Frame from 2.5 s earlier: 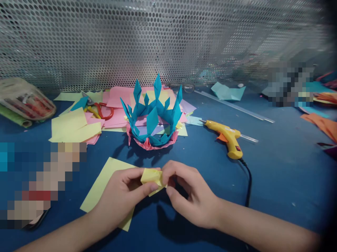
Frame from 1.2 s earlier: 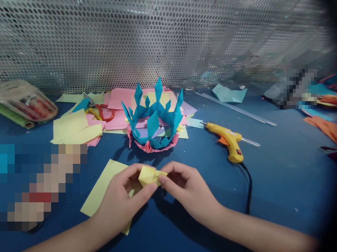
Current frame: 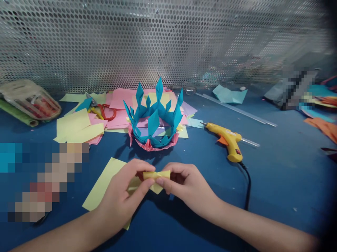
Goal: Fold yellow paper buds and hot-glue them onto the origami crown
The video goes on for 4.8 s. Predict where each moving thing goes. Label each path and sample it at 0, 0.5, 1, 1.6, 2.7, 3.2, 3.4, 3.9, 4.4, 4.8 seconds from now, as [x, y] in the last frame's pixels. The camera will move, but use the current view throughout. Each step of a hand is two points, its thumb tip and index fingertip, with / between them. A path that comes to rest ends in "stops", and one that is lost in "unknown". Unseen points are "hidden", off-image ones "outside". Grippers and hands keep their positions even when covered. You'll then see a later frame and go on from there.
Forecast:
small folded yellow paper bud: [157, 178] [159, 179] [159, 179] [162, 178] [163, 183] [166, 189] [165, 186] [165, 184] [163, 187] [163, 186]
left hand: [149, 176]/[154, 172] [146, 174]/[154, 177] [144, 173]/[160, 173] [153, 181]/[153, 185] [154, 179]/[156, 176] [157, 182]/[158, 178] [154, 180]/[159, 177] [154, 178]/[158, 180] [155, 179]/[154, 187] [156, 180]/[156, 182]
right hand: [151, 183]/[160, 185] [154, 178]/[162, 183] [153, 177]/[162, 182] [152, 178]/[160, 182] [153, 189]/[160, 187] [159, 186]/[163, 193] [152, 188]/[160, 190] [155, 184]/[160, 190] [154, 184]/[153, 191] [155, 183]/[154, 192]

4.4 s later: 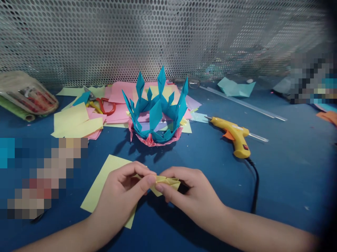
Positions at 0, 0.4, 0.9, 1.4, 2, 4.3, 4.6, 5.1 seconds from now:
small folded yellow paper bud: [165, 184] [165, 184] [159, 176] [157, 177] [158, 178] [160, 178] [160, 178] [159, 172]
left hand: [156, 176]/[155, 185] [158, 177]/[157, 179] [155, 176]/[153, 174] [151, 169]/[146, 167] [153, 192]/[162, 182] [156, 200]/[158, 184] [154, 199]/[160, 185] [154, 194]/[163, 181]
right hand: [155, 182]/[155, 189] [156, 180]/[155, 189] [157, 177]/[154, 171] [161, 168]/[159, 170] [164, 174]/[158, 174] [173, 182]/[166, 185] [171, 173]/[167, 179] [164, 183]/[172, 181]

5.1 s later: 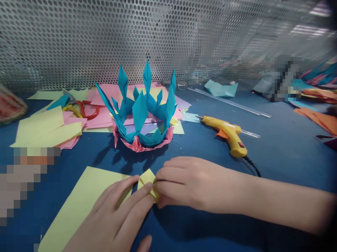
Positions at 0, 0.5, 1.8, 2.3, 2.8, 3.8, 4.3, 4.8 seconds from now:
small folded yellow paper bud: [148, 184] [143, 187] [146, 188] [148, 175] [148, 180] [148, 184] stops
left hand: [142, 217]/[155, 195] [143, 189]/[151, 178] [146, 184]/[148, 181] [132, 185]/[133, 184] [145, 204]/[143, 186] [140, 188]/[146, 198] [137, 188]/[136, 180] [136, 188]/[141, 174]
right hand: [155, 199]/[165, 194] [152, 199]/[149, 197] [152, 185]/[139, 183] [153, 185]/[158, 156] [157, 186]/[159, 181] [150, 191]/[141, 174] [143, 197]/[141, 172] [146, 197]/[148, 178]

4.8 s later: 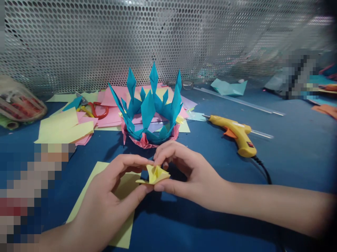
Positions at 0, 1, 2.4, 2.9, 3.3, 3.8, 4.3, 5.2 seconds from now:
small folded yellow paper bud: [155, 175] [156, 179] [161, 185] [166, 190] stops
left hand: [145, 179]/[149, 166] [148, 186]/[153, 188] [144, 190]/[162, 194] [173, 229]/[177, 199] unknown
right hand: [154, 187]/[156, 169] [153, 188]/[150, 176] [162, 177]/[158, 168] [167, 178]/[166, 185] [171, 179]/[166, 182] [179, 186]/[168, 187] [179, 185]/[165, 183] [182, 191]/[173, 192]

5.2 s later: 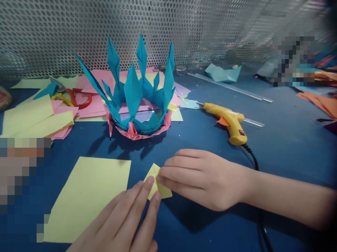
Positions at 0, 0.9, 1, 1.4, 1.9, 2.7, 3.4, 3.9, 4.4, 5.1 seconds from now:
left hand: [154, 229]/[159, 197] [155, 224]/[158, 188] [154, 222]/[158, 187] [148, 216]/[157, 188] [148, 217]/[157, 185] [149, 223]/[156, 193] [149, 225]/[157, 198] [148, 222]/[159, 196] [144, 220]/[160, 196] [145, 219]/[159, 197]
right hand: [172, 185]/[162, 185] [173, 179]/[167, 183] [169, 189]/[165, 182] [168, 199]/[164, 187] [171, 194]/[168, 184] [168, 188]/[165, 188] [165, 183]/[164, 186] [162, 175]/[165, 183] [162, 177]/[164, 184] [164, 188]/[159, 194]

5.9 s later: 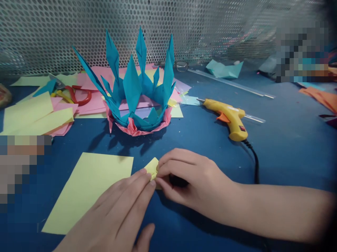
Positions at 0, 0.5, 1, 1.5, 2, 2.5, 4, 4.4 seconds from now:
left hand: [144, 209]/[155, 185] [144, 211]/[157, 191] [135, 211]/[157, 200] [143, 203]/[156, 189] [142, 207]/[155, 190] [139, 207]/[152, 188] [149, 172]/[153, 181] [148, 197]/[156, 188]
right hand: [160, 176]/[158, 184] [161, 180]/[161, 187] [167, 188]/[168, 198] [163, 181]/[159, 186] [161, 182]/[154, 179] [169, 185]/[162, 195] [162, 174]/[163, 182] [162, 169]/[163, 179]

